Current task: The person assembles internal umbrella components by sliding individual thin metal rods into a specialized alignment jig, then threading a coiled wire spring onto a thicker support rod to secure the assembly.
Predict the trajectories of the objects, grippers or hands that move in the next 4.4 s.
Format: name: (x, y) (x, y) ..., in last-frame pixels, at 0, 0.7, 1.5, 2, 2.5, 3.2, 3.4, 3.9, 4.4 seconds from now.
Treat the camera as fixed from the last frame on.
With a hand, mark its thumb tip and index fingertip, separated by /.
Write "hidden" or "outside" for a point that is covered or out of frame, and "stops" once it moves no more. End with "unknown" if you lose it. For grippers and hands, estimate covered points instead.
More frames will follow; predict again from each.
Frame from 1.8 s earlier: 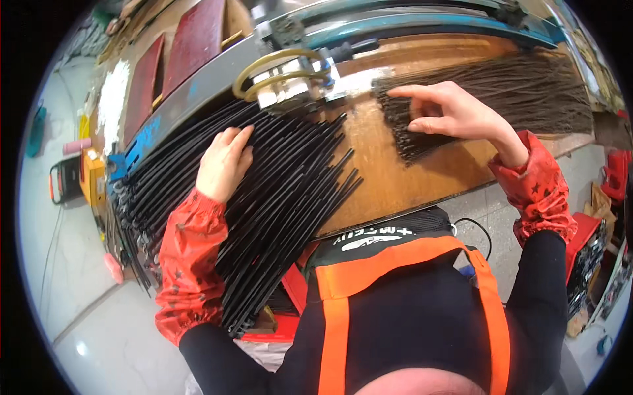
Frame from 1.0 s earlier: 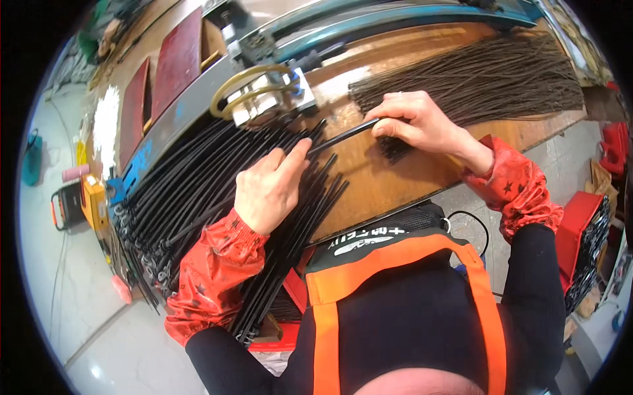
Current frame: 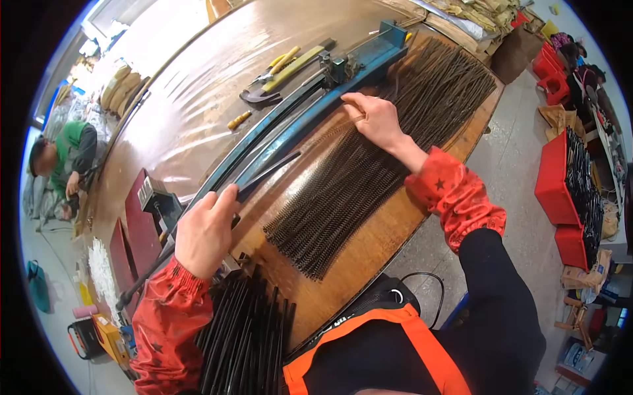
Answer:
black tubular rod: (203, 217) (181, 253) (113, 295) (130, 310) (154, 267) (156, 264) (155, 268) (162, 261) (137, 265)
long coiled wire spring: (356, 118) (329, 169) (164, 176) (121, 212) hidden hidden hidden hidden hidden
left hand: (240, 209)/(243, 190) (201, 240)/(206, 219) (112, 294)/(105, 287) (131, 309)/(124, 304) (170, 240)/(166, 236) (178, 236)/(169, 235) (175, 234)/(172, 237) (168, 237)/(167, 234) (149, 244)/(145, 241)
right hand: (325, 125)/(320, 95) (278, 187)/(261, 172) (165, 221)/(162, 216) (172, 216)/(173, 210) (289, 97)/(291, 94) (290, 95)/(288, 90) (285, 142)/(264, 132) (248, 222)/(241, 214) (297, 231)/(295, 214)

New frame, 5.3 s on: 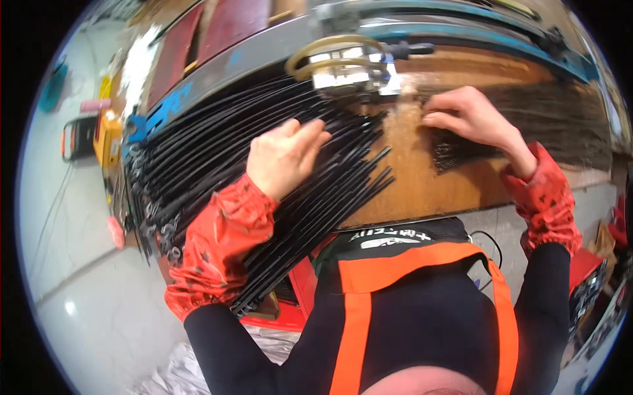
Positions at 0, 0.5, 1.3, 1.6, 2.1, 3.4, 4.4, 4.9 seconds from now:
black tubular rod: (267, 163) (351, 155) (454, 23) (408, 18) (376, 27) (161, 80) (217, 52) (241, 43)
long coiled wire spring: (514, 109) (524, 143) (565, 102) (560, 85) (553, 99) outside hidden hidden
left hand: (321, 136)/(319, 125) (394, 148)/(385, 141) (436, 45)/(474, 31) (428, 31)/(450, 20) (408, 37)/(442, 24) (175, 67)/(169, 54) (303, 22)/(297, 18) (299, 20)/(287, 25)
right hand: (430, 123)/(432, 115) (433, 146)/(435, 129) (506, 72)/(515, 48) (511, 71)/(520, 44) (491, 67)/(501, 38) (292, 15)/(298, 13) (509, 19)/(510, 16) (442, 63)/(438, 42)

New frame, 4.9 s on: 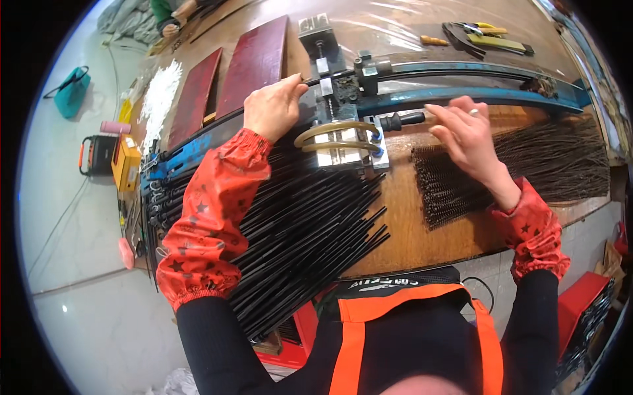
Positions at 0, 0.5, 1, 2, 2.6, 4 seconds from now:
black tubular rod: (255, 107) (247, 103) outside stops
black tubular rod: hidden hidden (270, 205) (322, 211) (367, 154) (409, 80)
long coiled wire spring: hidden hidden (495, 145) (502, 158) (541, 144) (550, 138)
left hand: (306, 85)/(295, 89) (297, 81)/(291, 79) (323, 171)/(314, 172) (363, 203)/(363, 193) (393, 152)/(421, 131) (429, 97)/(456, 87)
right hand: (432, 126)/(428, 106) (421, 163)/(422, 138) (422, 160)/(430, 151) (423, 182)/(420, 172) (490, 130)/(499, 102) (507, 127)/(518, 98)

